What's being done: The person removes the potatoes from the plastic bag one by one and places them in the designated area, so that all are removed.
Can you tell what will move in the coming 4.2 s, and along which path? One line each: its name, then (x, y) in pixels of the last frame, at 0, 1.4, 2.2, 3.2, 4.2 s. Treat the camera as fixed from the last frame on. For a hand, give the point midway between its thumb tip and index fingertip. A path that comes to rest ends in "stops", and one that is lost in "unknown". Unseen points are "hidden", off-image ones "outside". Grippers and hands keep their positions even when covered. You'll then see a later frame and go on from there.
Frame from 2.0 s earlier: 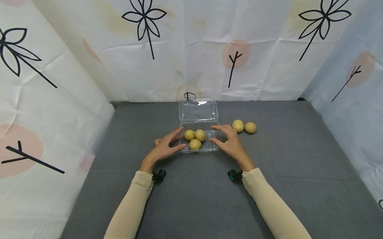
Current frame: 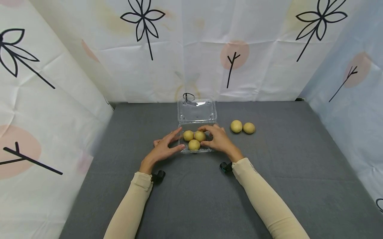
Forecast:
yellow potato: (200, 136) (201, 137) (202, 135) (209, 133) (229, 130)
right hand: (198, 138) (198, 138) (199, 135) (207, 134) (227, 130)

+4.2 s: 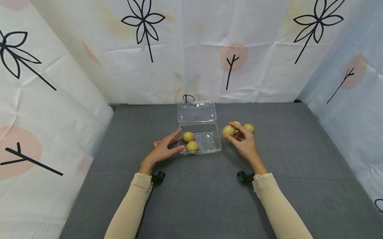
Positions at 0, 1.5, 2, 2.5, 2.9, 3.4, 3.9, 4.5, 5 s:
yellow potato: (229, 131) (261, 130) stops
right hand: (227, 131) (260, 128) (259, 129) (258, 129) (259, 129) (259, 129) (262, 129) (250, 125) (215, 137)

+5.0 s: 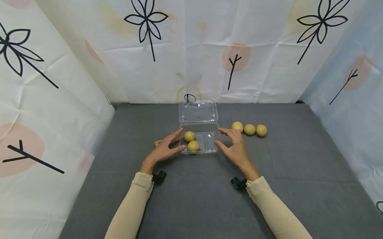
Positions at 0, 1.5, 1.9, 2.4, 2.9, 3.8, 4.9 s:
right hand: (216, 137) (193, 143) stops

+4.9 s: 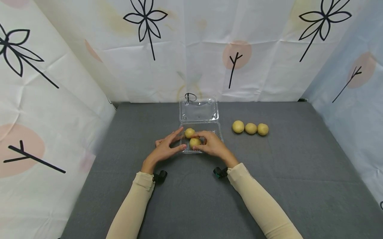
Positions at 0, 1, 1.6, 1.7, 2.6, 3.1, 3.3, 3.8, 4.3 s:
yellow potato: (195, 143) (197, 137) (198, 137) (199, 137) (207, 136) (219, 134) (224, 134) (238, 137) (241, 138)
right hand: (191, 143) (193, 137) (195, 137) (196, 137) (205, 137) (217, 135) (223, 134) (237, 135) (239, 136)

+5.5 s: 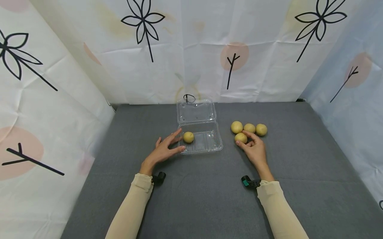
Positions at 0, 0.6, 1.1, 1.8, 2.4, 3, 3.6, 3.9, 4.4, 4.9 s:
right hand: (239, 137) (241, 137) (241, 137) (242, 136) (244, 136) (244, 134) (224, 136) (216, 137) (210, 137) (203, 136)

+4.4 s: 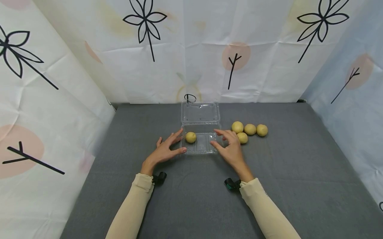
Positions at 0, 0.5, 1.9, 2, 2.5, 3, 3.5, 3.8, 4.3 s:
right hand: (211, 137) (204, 136) (188, 137) (188, 137) (189, 141) (187, 142) (187, 143) (188, 138) (190, 135)

